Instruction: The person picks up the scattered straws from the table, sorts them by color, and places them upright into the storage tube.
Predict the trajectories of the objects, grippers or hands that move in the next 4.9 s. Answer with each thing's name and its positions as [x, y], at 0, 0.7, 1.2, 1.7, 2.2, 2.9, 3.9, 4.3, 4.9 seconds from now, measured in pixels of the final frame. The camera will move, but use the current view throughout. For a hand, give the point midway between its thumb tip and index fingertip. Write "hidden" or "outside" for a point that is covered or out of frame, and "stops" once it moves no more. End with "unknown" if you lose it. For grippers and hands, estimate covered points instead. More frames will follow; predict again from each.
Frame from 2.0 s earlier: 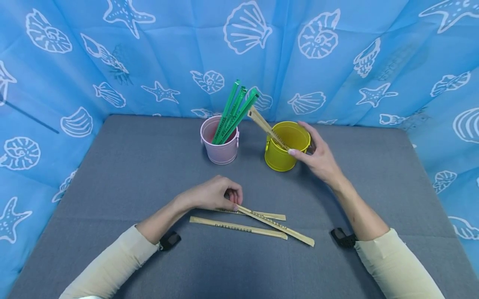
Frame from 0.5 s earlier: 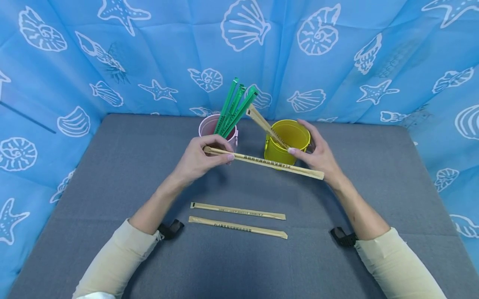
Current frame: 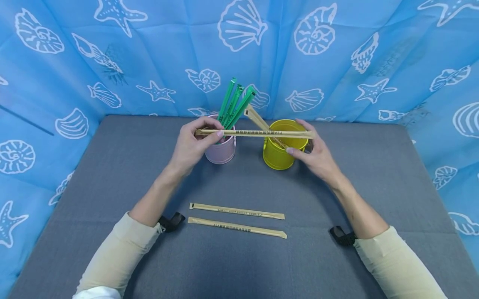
left hand: [228, 132] [230, 122] [241, 119] [255, 119] [254, 121] [239, 143] [222, 182] [223, 198] [224, 208]

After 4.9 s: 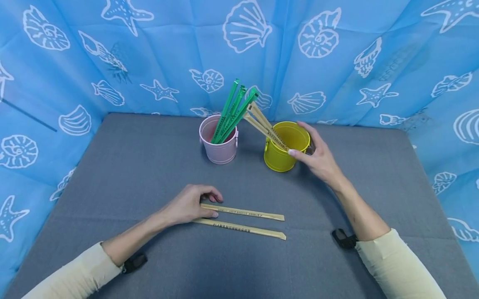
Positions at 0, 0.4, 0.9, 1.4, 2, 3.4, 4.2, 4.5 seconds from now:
straw in tan paper wrapper: [237, 212] [237, 212] [239, 208] [239, 198] [232, 178] [245, 131] [263, 135] [265, 130]
left hand: [225, 208] [227, 206] [228, 205] [226, 194] [218, 176] [224, 127] [252, 124] [259, 119]

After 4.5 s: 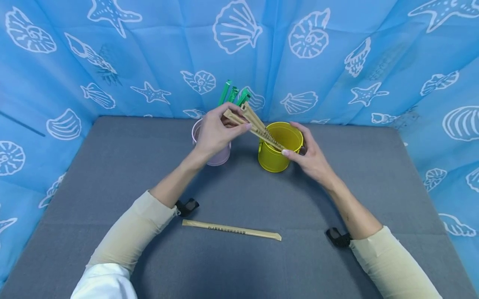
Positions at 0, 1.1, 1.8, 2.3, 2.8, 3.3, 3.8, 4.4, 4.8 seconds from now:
straw in tan paper wrapper: [232, 229] [232, 229] [232, 229] [232, 229] [232, 229] [232, 229] [233, 230] [235, 223] [240, 208]
left hand: [252, 120] [245, 136] [231, 170] [223, 190] [222, 212] [223, 226] [217, 228] [219, 221] [221, 210]

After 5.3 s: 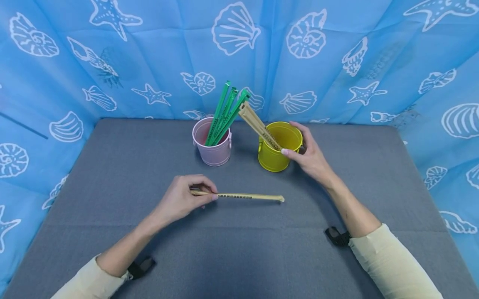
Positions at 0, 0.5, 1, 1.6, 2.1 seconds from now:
straw in tan paper wrapper: [237, 195] [239, 174] [236, 144] [245, 129] [260, 124]
left hand: [221, 195] [220, 171] [218, 143] [235, 124] [251, 116]

